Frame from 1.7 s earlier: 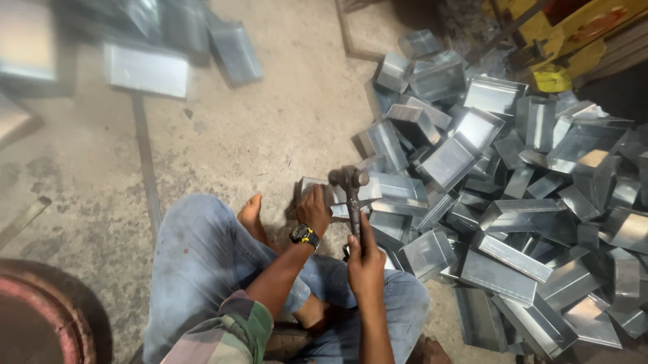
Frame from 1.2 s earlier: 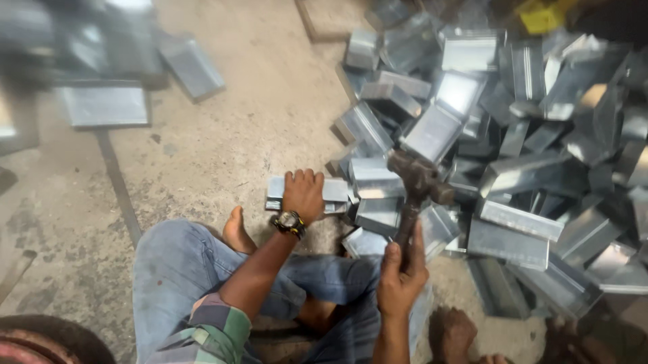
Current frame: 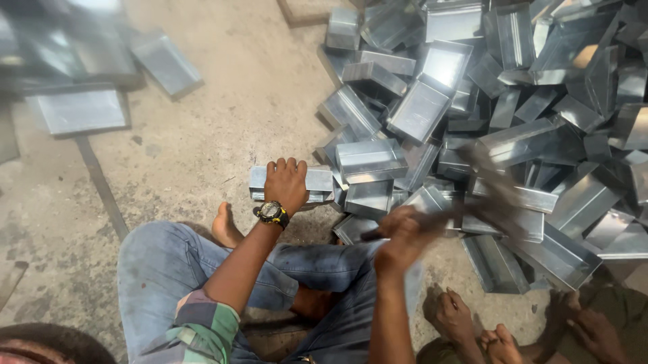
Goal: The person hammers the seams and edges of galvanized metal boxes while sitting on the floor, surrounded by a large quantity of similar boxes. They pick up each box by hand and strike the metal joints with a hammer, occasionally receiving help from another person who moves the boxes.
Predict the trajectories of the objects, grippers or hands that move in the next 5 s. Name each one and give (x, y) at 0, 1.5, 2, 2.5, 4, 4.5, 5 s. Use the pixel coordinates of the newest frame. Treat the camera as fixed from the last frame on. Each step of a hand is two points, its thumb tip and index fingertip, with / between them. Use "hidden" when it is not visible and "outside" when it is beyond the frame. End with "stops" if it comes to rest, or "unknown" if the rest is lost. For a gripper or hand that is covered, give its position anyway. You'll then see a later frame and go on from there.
ball-peen hammer: (464, 209) (368, 191) (354, 197) (330, 194) (360, 188) (383, 199) (403, 198)
galvanized metal box: (292, 182) (321, 174) (322, 173) (321, 171) hidden hidden hidden
rectangular steel anvil block: (293, 197) (293, 197) (293, 197) (293, 197) (293, 197) (308, 179) (308, 186)
left hand: (299, 179)/(299, 172) (280, 188)/(271, 172) (293, 190)/(278, 174) (294, 194)/(279, 178) (254, 151)/(244, 145) (278, 167)/(271, 162) (319, 173)/(307, 155)
right hand: (406, 222)/(402, 217) (352, 231)/(374, 207) (335, 228)/(350, 209) (324, 230)/(334, 213) (354, 223)/(362, 210) (371, 229)/(377, 218) (379, 226)/(391, 215)

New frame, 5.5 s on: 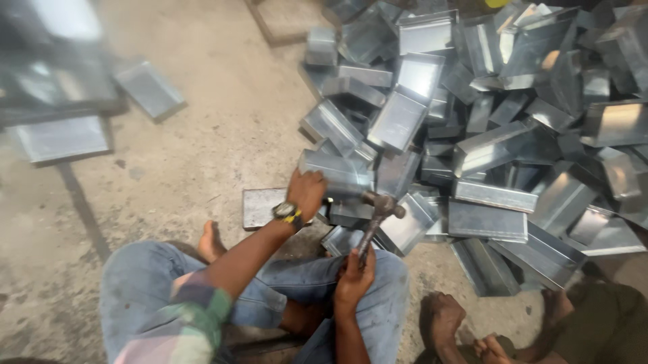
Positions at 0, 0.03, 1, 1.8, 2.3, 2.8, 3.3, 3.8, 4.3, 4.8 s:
ball-peen hammer: (374, 224) (374, 226) (350, 199) (328, 217) (343, 222) (381, 233) (357, 210) (333, 213) (356, 222) (336, 216)
galvanized metal box: (335, 174) (328, 178) (280, 198) (279, 184) (285, 196) (278, 190) (279, 202) (277, 211) (267, 202) (268, 201)
left hand: (313, 194)/(320, 190) (304, 198)/(312, 194) (281, 201)/(267, 169) (280, 189)/(267, 159) (275, 210)/(270, 194) (289, 200)/(266, 165) (292, 216)/(268, 177) (267, 191)/(268, 190) (273, 209)/(271, 193) (271, 204)/(271, 192)
right hand: (354, 250)/(361, 240) (355, 251)/(362, 241) (328, 230)/(349, 207) (325, 247)/(337, 227) (335, 251)/(349, 233) (346, 266)/(369, 250) (342, 254)/(355, 236) (330, 252)/(339, 233) (344, 263)/(356, 244) (331, 254)/(340, 235)

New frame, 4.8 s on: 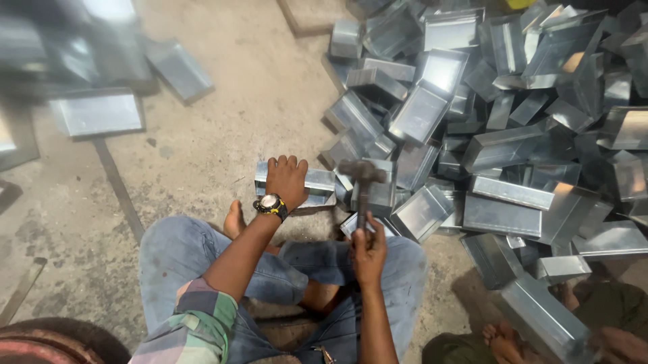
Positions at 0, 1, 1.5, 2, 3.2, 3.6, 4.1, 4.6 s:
ball-peen hammer: (362, 196) (330, 176) (304, 184) (308, 191) (367, 203) (388, 168) (327, 177) (356, 185)
galvanized metal box: (296, 181) (324, 176) (326, 175) (323, 172) (319, 170) (322, 167) (322, 170) (323, 172)
left hand: (300, 183)/(301, 171) (287, 191)/(282, 177) (288, 190)/(278, 173) (285, 189)/(276, 174) (296, 179)/(288, 167) (297, 183)/(287, 169) (302, 186)/(291, 170) (298, 190)/(288, 171)
right hand: (357, 231)/(365, 214) (331, 220)/(341, 198) (321, 209)/(323, 188) (320, 227)/(323, 207) (353, 220)/(368, 199) (346, 175)/(357, 167) (329, 198)/(337, 168) (348, 206)/(362, 180)

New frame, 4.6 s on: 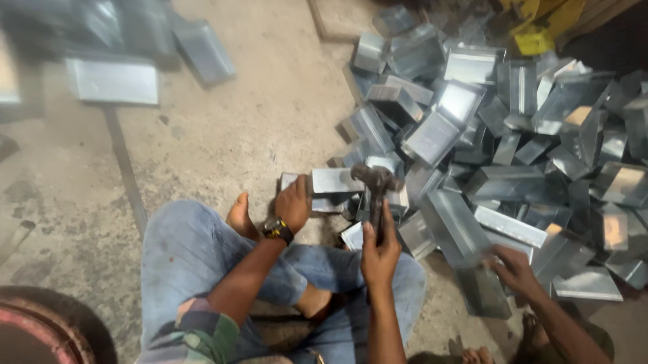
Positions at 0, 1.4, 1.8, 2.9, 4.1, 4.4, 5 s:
ball-peen hammer: (377, 202) (385, 219) (435, 212) (362, 205) (368, 205) (373, 191) (346, 203)
galvanized metal box: (337, 184) (317, 186) (322, 190) (317, 184) (319, 184) (327, 181) (328, 187)
left hand: (310, 198)/(304, 177) (284, 176)/(286, 164) (319, 183)/(321, 176) (309, 183)/(317, 165) (290, 194)/(287, 177) (294, 195)/(291, 179) (301, 198)/(297, 182)
right hand: (366, 222)/(384, 198) (374, 233)/(389, 216) (415, 239)/(439, 219) (362, 233)/(374, 209) (357, 229)/(371, 202) (366, 224)/(382, 197) (339, 224)/(352, 199)

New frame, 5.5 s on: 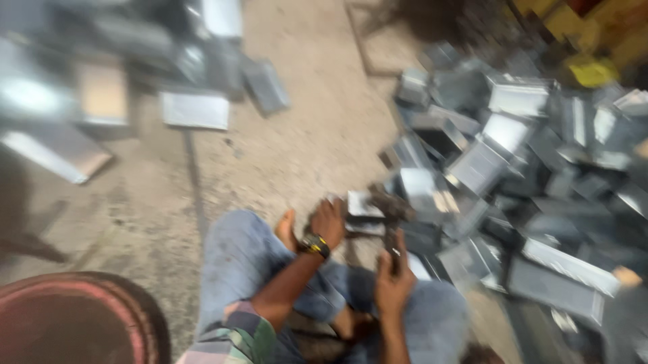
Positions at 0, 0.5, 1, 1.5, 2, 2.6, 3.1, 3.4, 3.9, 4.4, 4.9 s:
ball-peen hammer: (392, 227) (426, 259) (427, 262) (427, 272) (430, 267) (415, 267) (444, 237) (402, 237) (394, 236) (409, 241) (413, 241)
galvanized metal box: (366, 207) (320, 206) hidden hidden hidden hidden hidden hidden hidden hidden hidden
galvanized metal box: (425, 192) (425, 192) (425, 192) (425, 192) (411, 194) (352, 206) (354, 201) (353, 201) (352, 201) (352, 213) (350, 203)
left hand: (339, 218)/(336, 200) (318, 201)/(301, 184) (245, 98)/(230, 94) (398, 222)/(399, 202) (408, 233)/(406, 229) (369, 206)/(358, 181) (361, 201)/(351, 173) (359, 201)/(352, 172) (354, 205)/(349, 173) (341, 194)/(334, 185) (362, 213)/(351, 178)
right hand: (384, 254)/(399, 234) (412, 274)/(430, 263) (415, 274)/(430, 264) (412, 282)/(427, 275) (417, 277)/(431, 269) (401, 278)/(415, 267) (418, 262)/(444, 247) (395, 254)/(410, 237) (389, 253)/(404, 235) (399, 258)/(415, 245) (401, 258)/(416, 243)

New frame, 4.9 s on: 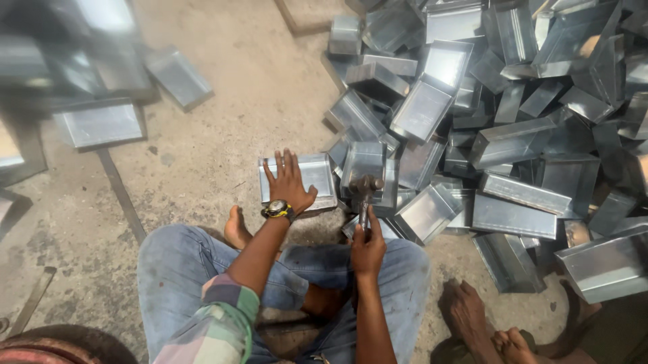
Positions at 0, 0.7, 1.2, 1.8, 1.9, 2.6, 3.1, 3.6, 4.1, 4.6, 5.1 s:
ball-peen hammer: (364, 205) (353, 199) (371, 190) (396, 192) (417, 191) (388, 193) (374, 194) (318, 196) (345, 191) (371, 193) (348, 183)
galvanized metal box: (297, 180) (298, 179) (305, 190) (298, 181) (299, 181) (298, 181) (305, 180) (315, 181) (319, 177) (301, 181) (294, 184)
left hand: (310, 188)/(289, 154) (309, 188)/(294, 157) (298, 175)/(296, 168) (294, 183)/(296, 168) (297, 191)/(296, 172) (296, 189)/(295, 173) (271, 187)/(256, 164) (277, 191)/(270, 175) (277, 191)/(272, 176) (282, 176)/(284, 163) (286, 176)/(286, 171)
right hand: (356, 225)/(368, 206) (348, 223)/(359, 203) (355, 217)/(369, 201) (386, 220)/(404, 200) (394, 222)/(420, 204) (370, 216)/(387, 198) (366, 222)/(378, 202) (315, 220)/(323, 199) (330, 224)/(348, 200) (359, 228)/(389, 196) (352, 212)/(362, 181)

